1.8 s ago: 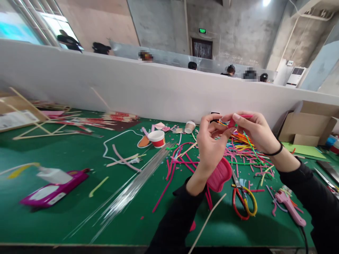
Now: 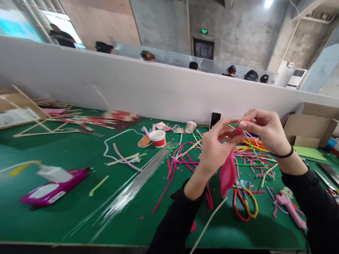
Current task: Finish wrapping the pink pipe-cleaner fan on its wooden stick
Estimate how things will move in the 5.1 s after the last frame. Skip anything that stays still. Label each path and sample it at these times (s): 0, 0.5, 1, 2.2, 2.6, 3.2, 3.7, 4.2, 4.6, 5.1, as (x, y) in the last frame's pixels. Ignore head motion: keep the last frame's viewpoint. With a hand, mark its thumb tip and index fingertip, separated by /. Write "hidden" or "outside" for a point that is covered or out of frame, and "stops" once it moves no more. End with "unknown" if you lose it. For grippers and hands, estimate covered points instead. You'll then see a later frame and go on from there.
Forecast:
pink pipe-cleaner fan: (228, 173) (228, 180) (226, 161) (223, 184) (220, 182) (234, 149) (238, 123) (239, 117) (239, 120) (219, 110)
left hand: (247, 137)/(238, 121) (246, 136)/(232, 121) (242, 132)/(229, 114) (241, 134)/(236, 114) (241, 134)/(235, 114) (222, 120)/(219, 113) (228, 124)/(229, 123) (232, 128)/(231, 125) (241, 143)/(239, 144) (222, 127)/(224, 133)
right hand: (238, 123)/(242, 125) (242, 123)/(235, 125) (235, 122)/(237, 123) (240, 115)/(236, 121) (242, 117)/(235, 119) (254, 96)/(255, 102) (231, 172)/(221, 168) (233, 159)/(231, 158) (233, 157)/(232, 156) (236, 157)/(231, 162)

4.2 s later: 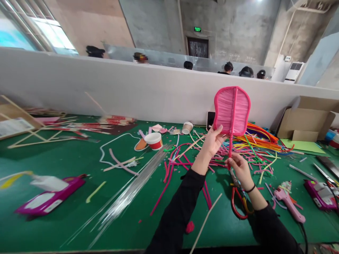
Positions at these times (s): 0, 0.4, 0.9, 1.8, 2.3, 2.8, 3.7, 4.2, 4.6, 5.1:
pink pipe-cleaner fan: (233, 114) (234, 117) (213, 109) (223, 115) (220, 111) (213, 103) (211, 102) (211, 103) (220, 108) (233, 127)
left hand: (227, 126)/(225, 124) (237, 141)/(235, 142) (217, 126)/(220, 132) (221, 129)/(224, 137) (226, 127)/(227, 137) (223, 123)/(228, 132) (220, 121)/(222, 133) (221, 122)/(223, 134) (223, 126)/(224, 134) (222, 140)/(220, 152)
right hand: (228, 158)/(228, 156) (229, 155)/(228, 155) (233, 156)/(228, 160) (235, 160)/(225, 166) (242, 149)/(229, 156) (222, 157)/(224, 157) (225, 150)/(220, 155) (226, 149)/(223, 158) (223, 152)/(221, 159) (243, 143)/(239, 142)

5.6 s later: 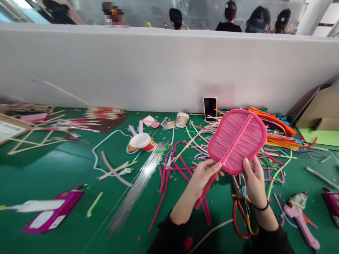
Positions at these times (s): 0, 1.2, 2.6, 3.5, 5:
pink pipe-cleaner fan: (236, 143) (163, 151) hidden (198, 141) (188, 143)
long hot-pink pipe cleaner: (204, 207) (204, 207) (189, 218) (217, 185) (223, 191)
left hand: (223, 163)/(222, 168) (162, 173)/(169, 179) unknown
right hand: (245, 158)/(244, 152) (209, 201)/(212, 200) (179, 225)/(175, 220) (210, 170)/(208, 171) (233, 155)/(231, 155)

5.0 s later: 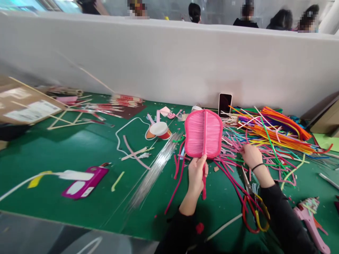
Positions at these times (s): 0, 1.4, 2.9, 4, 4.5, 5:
pink pipe-cleaner fan: (204, 135) (213, 138) (221, 145) stops
short light-pink pipe cleaner: (240, 150) (224, 159) (231, 163) (229, 162) (231, 164) (230, 160)
left hand: (206, 154)/(204, 165) (209, 154)/(210, 167) (223, 154)/(221, 158) (231, 161)/(226, 165) (233, 168)/(230, 169) (232, 156)/(230, 160)
right hand: (244, 152)/(241, 152) (229, 155)/(225, 155) (241, 164)/(237, 166) (232, 160)/(232, 163) (234, 163)/(232, 166) (234, 159)/(233, 161)

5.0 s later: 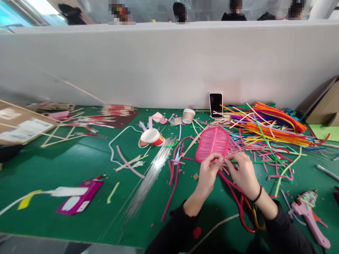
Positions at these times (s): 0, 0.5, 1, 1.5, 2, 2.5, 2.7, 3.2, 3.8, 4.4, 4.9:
left hand: (225, 157)/(224, 160) (232, 165)/(228, 167) (222, 155)/(222, 158) (227, 164)/(224, 166) (220, 159)/(221, 161) (225, 167)/(223, 168) (222, 163)/(220, 165) (224, 165)/(223, 164) (220, 155)/(221, 158) (231, 163)/(227, 164) (225, 160)/(224, 162)

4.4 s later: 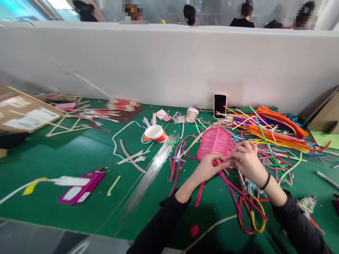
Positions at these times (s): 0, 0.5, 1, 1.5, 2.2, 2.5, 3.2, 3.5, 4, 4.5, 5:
left hand: (231, 163)/(228, 165) (227, 160)/(225, 163) (230, 161)/(228, 160) (228, 157)/(227, 159) (231, 160)/(230, 159) (231, 161)/(229, 163) (233, 161)/(232, 162) (231, 158)/(229, 160) (235, 164)/(233, 165) (230, 158)/(230, 161) (233, 162)/(231, 165)
right hand: (231, 158)/(227, 161) (231, 156)/(226, 158) (232, 153)/(229, 156) (230, 156)/(228, 158) (232, 157)/(233, 159) (235, 157)/(236, 160) (236, 155)/(236, 158) (235, 156)/(235, 161) stops

